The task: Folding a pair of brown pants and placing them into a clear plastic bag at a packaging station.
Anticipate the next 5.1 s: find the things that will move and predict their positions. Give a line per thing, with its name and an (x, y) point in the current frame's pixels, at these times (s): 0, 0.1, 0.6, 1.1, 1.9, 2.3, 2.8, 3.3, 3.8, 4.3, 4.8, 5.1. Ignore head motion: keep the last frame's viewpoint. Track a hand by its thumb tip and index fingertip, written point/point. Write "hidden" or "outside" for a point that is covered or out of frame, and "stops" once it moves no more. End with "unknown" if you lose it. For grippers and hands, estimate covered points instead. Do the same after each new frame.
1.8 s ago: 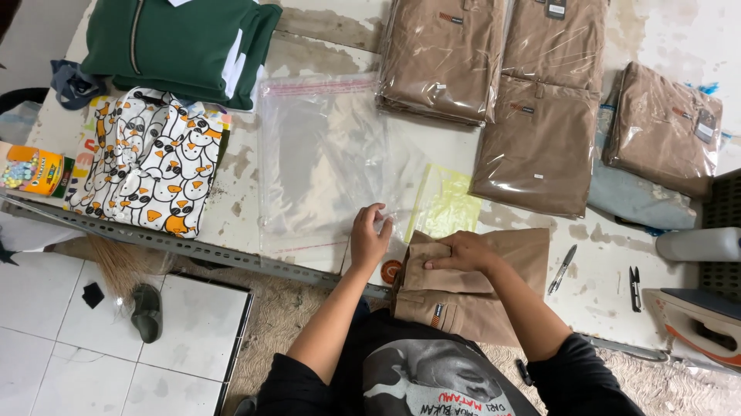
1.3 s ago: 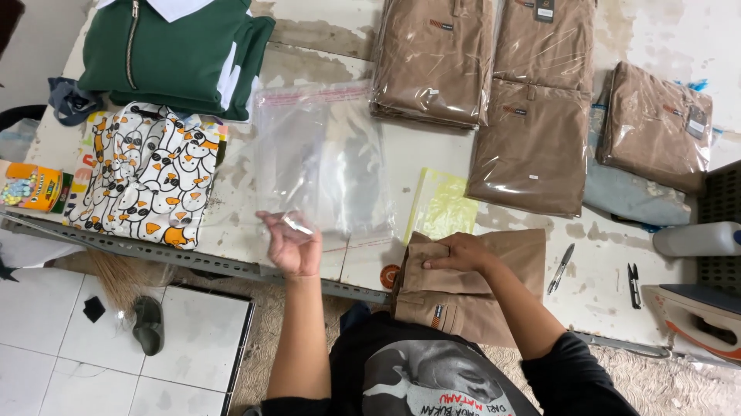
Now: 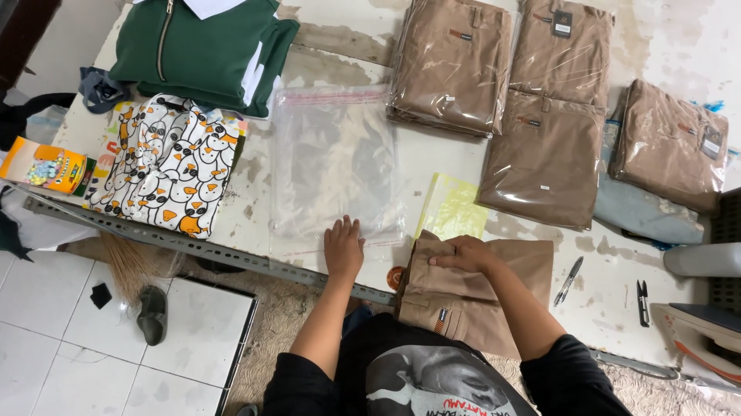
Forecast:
folded brown pants: (477, 294) (477, 294) (479, 292) (479, 292) (475, 287) (481, 287) (483, 283) (488, 273) (491, 270) (490, 266) (486, 258) (480, 255)
clear plastic bag: (339, 169) (339, 169) (360, 170) (373, 180) (355, 197) (368, 197) (377, 197) (379, 187) (385, 187) (387, 186) stops
left hand: (362, 239)/(357, 221) (367, 237)/(367, 228) (399, 230)/(390, 228) (402, 236)/(404, 228) (402, 275)/(419, 254) (399, 277)/(392, 252) (391, 281)/(387, 264) (399, 273)/(389, 256) (405, 263)/(400, 259) (404, 267)/(402, 255) (404, 264)/(406, 256) (407, 268)/(409, 257)
right hand: (431, 262)/(437, 256) (431, 263)/(438, 256) (433, 265)/(436, 253) (428, 260)/(435, 254) (430, 245)/(446, 235) (453, 251)/(463, 239) (463, 240)/(481, 226) (454, 260)/(469, 245) (431, 289)/(428, 275) (448, 281)/(439, 264) (434, 274)/(418, 257) (430, 267)/(424, 256)

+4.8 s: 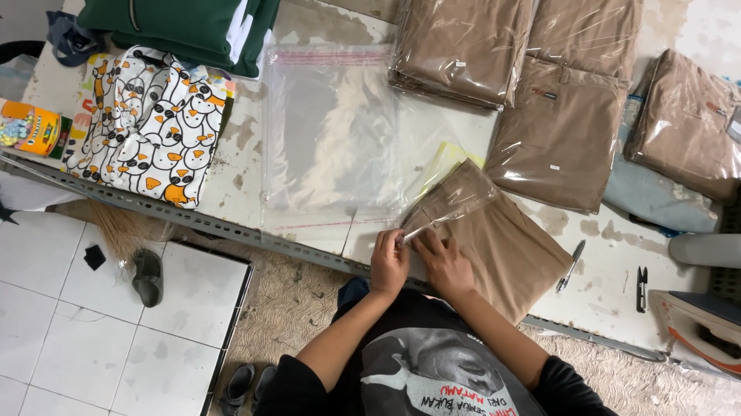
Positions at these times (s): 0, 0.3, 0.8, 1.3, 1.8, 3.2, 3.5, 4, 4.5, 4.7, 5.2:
folded brown pants: (486, 240) (481, 236) (472, 237) (452, 223) (401, 241) (400, 219) (398, 221) (400, 217) (398, 210) stops
clear plastic bag: (391, 155) (387, 153) (386, 155) (400, 130) (388, 145) (376, 142) (361, 140) (363, 130) (362, 117) stops
left hand: (400, 243)/(403, 235) (403, 246)/(406, 235) (394, 248)/(382, 236) (403, 195)/(394, 199) (368, 216)/(350, 210) (359, 192)/(343, 194) (365, 225)/(344, 199) (356, 194)/(354, 196) (351, 184)/(350, 185) stops
right hand: (431, 254)/(416, 236) (427, 246)/(422, 235) (453, 242)/(470, 228) (505, 212)/(500, 222) (449, 244)/(459, 255) (435, 193)/(444, 179) (470, 232)/(480, 224) (402, 243)/(399, 231) (365, 193)/(373, 192) stops

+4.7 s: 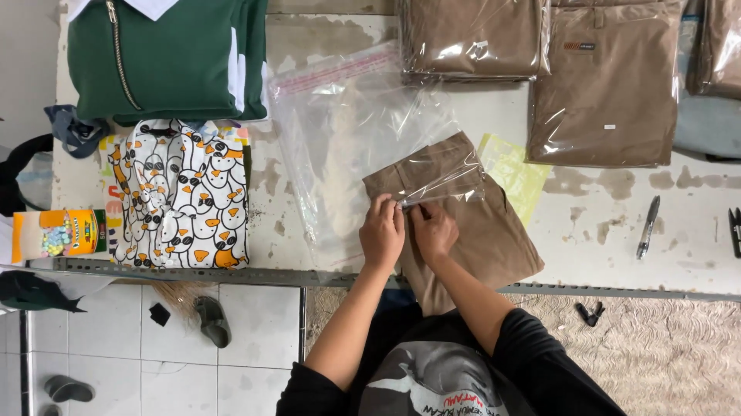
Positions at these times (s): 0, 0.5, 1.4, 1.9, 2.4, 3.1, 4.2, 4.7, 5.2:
folded brown pants: (452, 220) (453, 223) (453, 225) (453, 227) (454, 223) (450, 223) (481, 225) (509, 244) (518, 217)
clear plastic bag: (391, 134) (392, 134) (396, 135) (393, 147) (400, 144) (393, 152) (389, 176) (394, 206) (360, 182)
black thread snips: (735, 232) (735, 232) (735, 232) (735, 232) outside (657, 254) (563, 286) (606, 262) (648, 239)
left hand: (398, 209)/(396, 210) (396, 208)/(395, 209) (394, 204)/(393, 207) (422, 228)/(423, 223) (427, 228)/(412, 207) (426, 277)/(405, 269) (494, 271)/(482, 258) (389, 244)/(397, 235) (336, 243)/(340, 251)
right hand: (413, 209)/(420, 208) (414, 209)/(422, 206) (418, 211)/(420, 204) (605, 240)/(617, 231) (708, 258)/outside (615, 255)/(616, 239) (586, 257)/(547, 266) (566, 270)/(562, 260) (631, 236)/(631, 245)

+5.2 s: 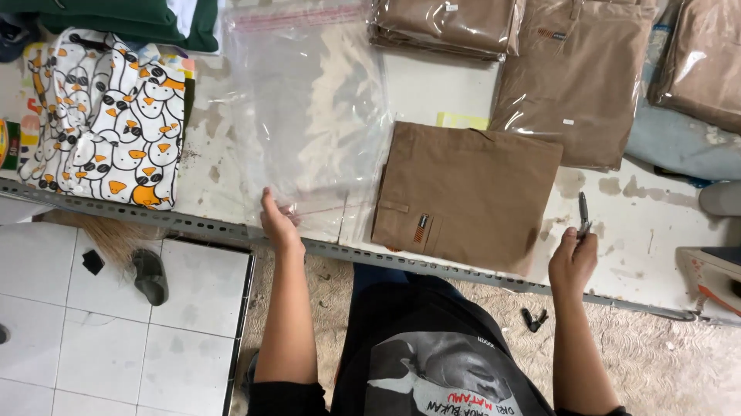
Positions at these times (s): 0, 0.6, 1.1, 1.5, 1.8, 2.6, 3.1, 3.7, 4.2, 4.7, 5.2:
black thread snips: (582, 232) (451, 221) (442, 226) (437, 223) (438, 222) (432, 218) (432, 218) (450, 214) (439, 222) stops
left hand: (270, 188)/(277, 201) (427, 213)/(424, 207) (418, 206)/(418, 208) (416, 210)/(421, 210) (415, 210)/(419, 211) (419, 208)/(419, 212) (418, 208)/(419, 213) (412, 200)/(411, 200) (421, 203)/(414, 200) stops
right hand: (568, 228)/(567, 238) (444, 223)/(451, 207) (437, 228)/(440, 216) (436, 228)/(437, 218) (433, 224)/(434, 214) (430, 223)/(431, 215) (431, 223)/(430, 215) (444, 216)/(446, 205) (434, 221)/(437, 212) stops

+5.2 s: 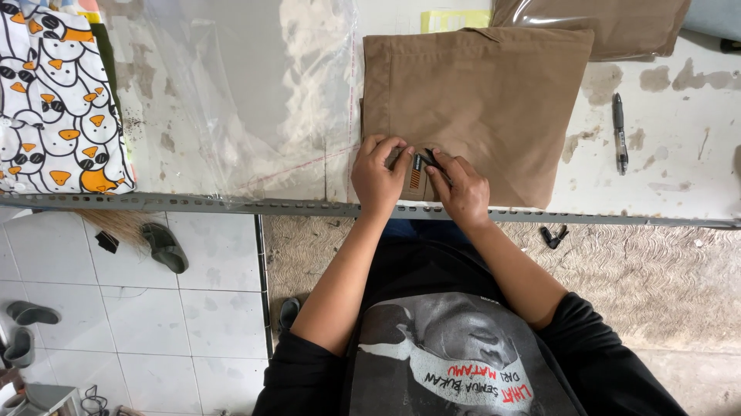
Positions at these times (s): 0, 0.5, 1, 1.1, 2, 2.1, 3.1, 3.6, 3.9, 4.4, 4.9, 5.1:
black thread snips: (435, 163) (449, 154) (439, 168) (439, 168) (438, 168) (439, 168) (443, 158) (447, 157) (443, 158) (433, 159) stops
left hand: (412, 148)/(405, 148) (425, 163)/(416, 155) (415, 151)/(413, 156) stops
right hand: (429, 166)/(434, 155) (443, 155)/(449, 143) (430, 169)/(434, 158) (430, 168)/(433, 158) (430, 168)/(431, 158) (430, 167)/(431, 157) (436, 158)/(440, 148) (443, 160)/(447, 146) (441, 165)/(444, 148) (437, 166)/(436, 153) (434, 164)/(429, 154) (432, 164)/(428, 154)

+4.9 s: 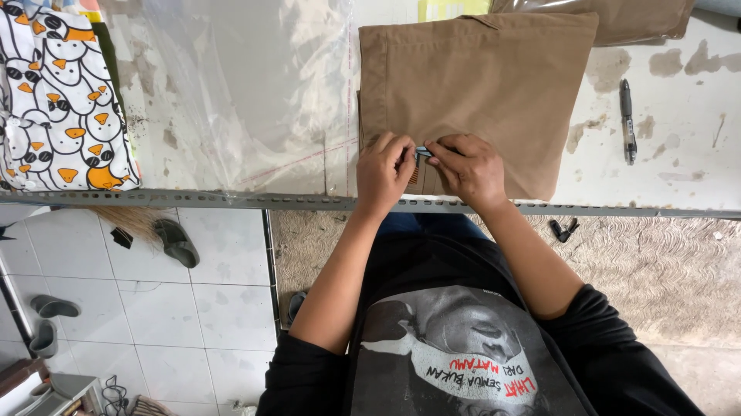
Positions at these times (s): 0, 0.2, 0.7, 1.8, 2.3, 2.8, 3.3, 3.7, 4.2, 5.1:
black thread snips: (427, 151) (427, 152) (430, 149) (445, 137) (444, 138) (442, 140) (441, 143) (439, 145) stops
left hand: (412, 149)/(412, 150) (411, 149)/(411, 150) (402, 146)/(405, 151) (375, 139)/(383, 146) (401, 142)/(408, 146) (416, 146)/(420, 148) (393, 126)/(402, 133) (349, 236)/(353, 238) (423, 163)/(407, 147) (412, 151)/(413, 152)
right hand: (431, 156)/(427, 146) (429, 157)/(426, 146) (434, 154)/(431, 144) (454, 143)/(451, 131) (448, 144)/(448, 129) (444, 146)/(445, 130) (443, 148)/(443, 133) stops

